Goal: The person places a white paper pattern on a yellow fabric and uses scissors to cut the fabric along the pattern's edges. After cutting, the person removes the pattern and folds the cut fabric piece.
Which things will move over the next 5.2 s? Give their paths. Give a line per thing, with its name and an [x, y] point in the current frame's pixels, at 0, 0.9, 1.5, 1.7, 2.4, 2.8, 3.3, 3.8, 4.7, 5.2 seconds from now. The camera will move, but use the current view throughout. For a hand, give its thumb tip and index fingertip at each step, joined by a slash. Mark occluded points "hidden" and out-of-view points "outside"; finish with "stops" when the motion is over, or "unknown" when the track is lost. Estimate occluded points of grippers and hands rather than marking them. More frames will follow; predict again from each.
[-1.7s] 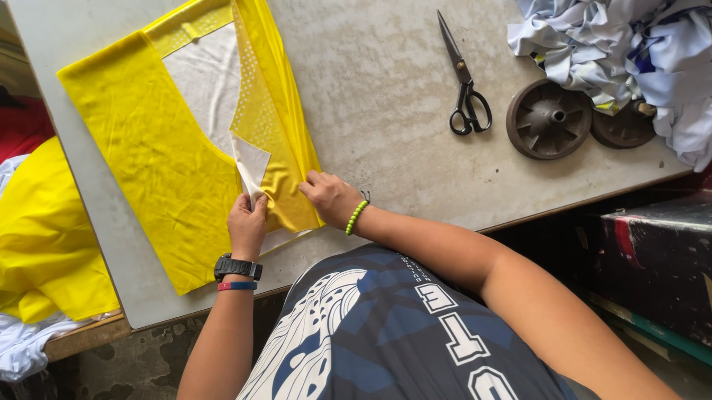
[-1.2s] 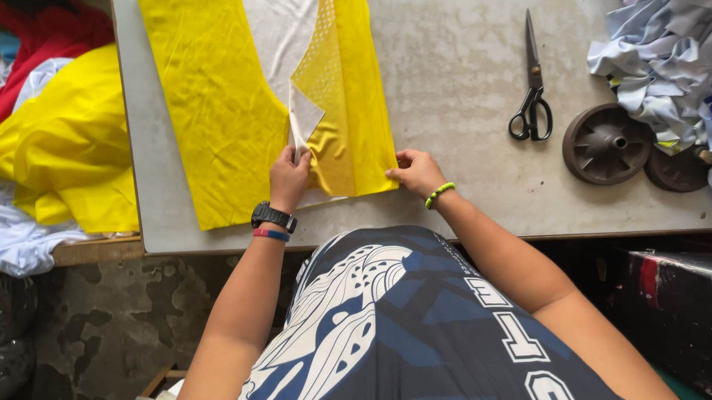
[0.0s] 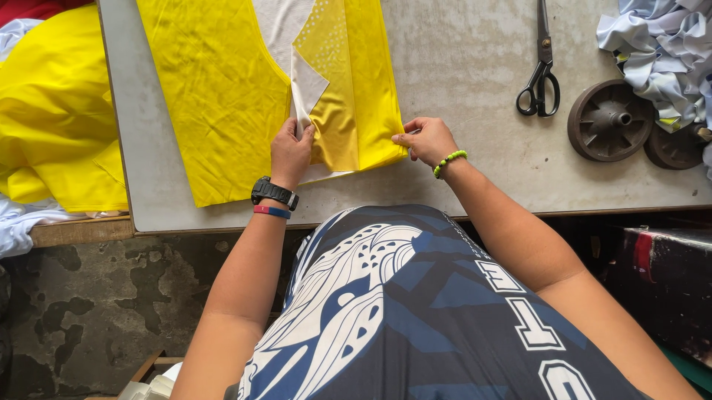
left hand: [312, 126]/[306, 123] [312, 126]/[306, 123] [350, 126]/[332, 100] [402, 151]/[393, 137] [387, 137]/[386, 138] [380, 133]/[387, 131] [398, 121]/[391, 129] [408, 126]/[396, 128] [401, 123]/[396, 127] [405, 119]/[393, 122]

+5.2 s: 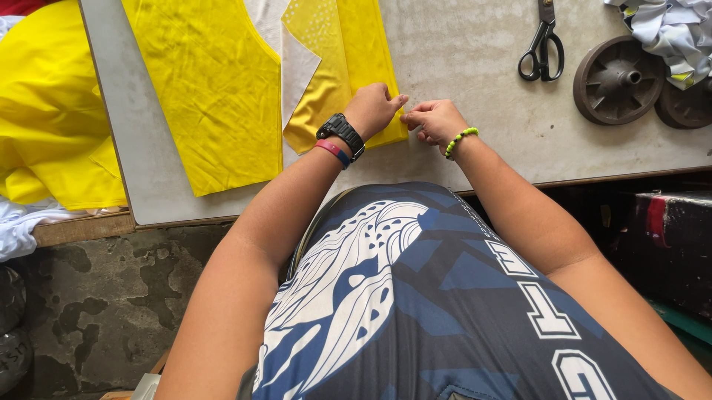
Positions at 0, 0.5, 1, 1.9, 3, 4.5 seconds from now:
plain yellow fabric: [366, 60] [375, 63] [373, 57] [368, 51] [366, 47] [365, 44]
left hand: [402, 95]/[390, 100] [372, 86]/[359, 50] [374, 89]/[368, 55] [369, 97]/[369, 77] [385, 107]/[371, 62] [383, 106]/[369, 62]
right hand: [404, 117]/[404, 118] [404, 123]/[407, 117] [390, 86]/[391, 98] [372, 87]/[372, 85] [392, 65]/[390, 66] [379, 55]/[374, 55]

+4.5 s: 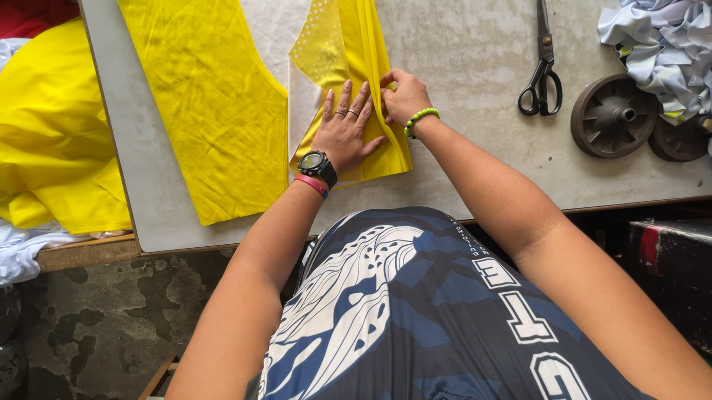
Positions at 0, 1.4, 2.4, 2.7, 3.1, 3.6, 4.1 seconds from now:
left hand: [388, 138]/[374, 95] [388, 138]/[374, 96] [390, 139]/[375, 92] [390, 139]/[375, 92] [390, 141]/[375, 92] [394, 147]/[384, 97] [390, 148]/[378, 114]
right hand: [384, 89]/[379, 89] [383, 87]/[383, 91] [394, 90]/[394, 92] [397, 88]/[400, 93] [403, 116]/[403, 117] [398, 127]/[399, 125] [397, 113]/[398, 112]

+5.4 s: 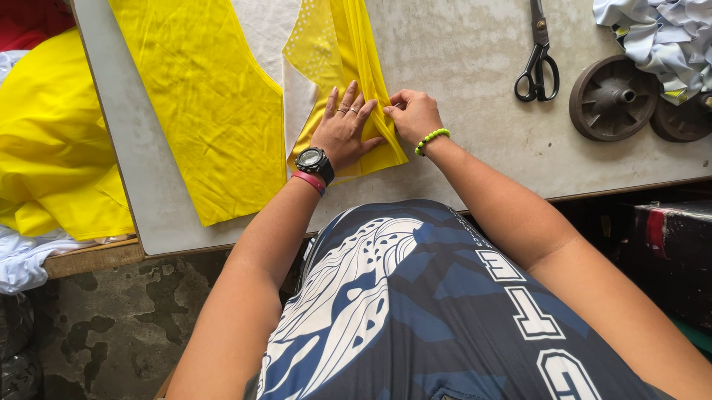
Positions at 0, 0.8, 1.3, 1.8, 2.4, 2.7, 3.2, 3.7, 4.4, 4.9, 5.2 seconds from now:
plain yellow fabric: [364, 73] [359, 71] [358, 71] [365, 71] [366, 71] [366, 71] [368, 71] outside stops
white pattern piece with dotted yellow reverse: [307, 77] [307, 77] [307, 77] [307, 77] [307, 77] [307, 77] [307, 77] [307, 77] [310, 88] [326, 79] [342, 83]
left hand: [386, 140]/[375, 103] [384, 139]/[378, 96] [385, 140]/[369, 108] [387, 141]/[371, 103] [386, 139]/[375, 95] [386, 139]/[371, 102] [387, 139]/[372, 92] [384, 141]/[382, 99] [310, 94]/[304, 95] [387, 69]/[382, 65] [410, 70]/[404, 65]
right hand: [387, 110]/[388, 104] [378, 116]/[373, 110] [385, 123]/[384, 121] [392, 127]/[387, 126] [394, 119]/[393, 125] [398, 125]/[402, 123] [388, 115]/[392, 114] [390, 150]/[385, 132] [372, 151]/[370, 140] [376, 132]/[379, 134] [404, 126]/[405, 137]

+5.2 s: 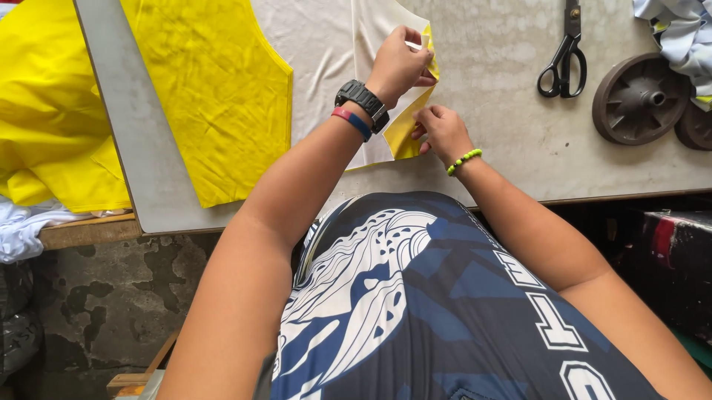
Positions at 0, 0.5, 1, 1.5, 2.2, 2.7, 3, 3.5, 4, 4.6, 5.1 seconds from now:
left hand: [430, 51]/[423, 45] [445, 44]/[441, 43] [462, 49]/[459, 55] [376, 24]/outside [395, 31]/outside [408, 113]/[388, 67] [358, 34]/outside outside outside [414, 107]/[404, 60] [444, 138]/[442, 127]
right hand: [417, 113]/[417, 125] [443, 117]/[440, 120] [433, 129]/[450, 134] [428, 140]/[438, 102] [426, 140]/[440, 102] [440, 140]/[451, 111] [432, 150]/[440, 117] [435, 142]/[436, 114] [433, 141]/[435, 112] [434, 149]/[434, 117] [563, 88]/[582, 79]

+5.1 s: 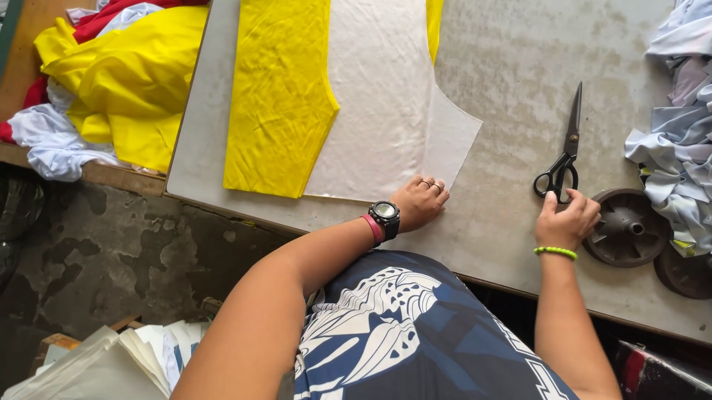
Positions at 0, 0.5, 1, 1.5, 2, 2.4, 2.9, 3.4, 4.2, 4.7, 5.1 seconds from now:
black tailor scissors: [568, 150] [567, 158] [497, 258] [401, 286] [373, 247] [372, 242] [370, 234] [370, 224] [371, 209] [372, 187] [377, 170]
white pattern piece with dotted yellow reverse: [385, 102] [385, 102] [380, 124] [348, 159] [265, 144] [243, 126] stops
left hand: [442, 202]/[443, 193] [438, 195]/[446, 192] [444, 187]/[446, 190] [384, 130]/[383, 134] [270, 145]/[260, 131] [295, 155]/[282, 134] stops
right hand: [552, 194]/[569, 192] [544, 194]/[564, 192] [471, 283]/[474, 291] [398, 324]/[405, 330] [365, 284]/[365, 284] [357, 277]/[359, 279] [352, 266]/[357, 270] [356, 255]/[355, 262] [357, 241]/[354, 245] [353, 218]/[356, 226] [358, 200]/[361, 208]

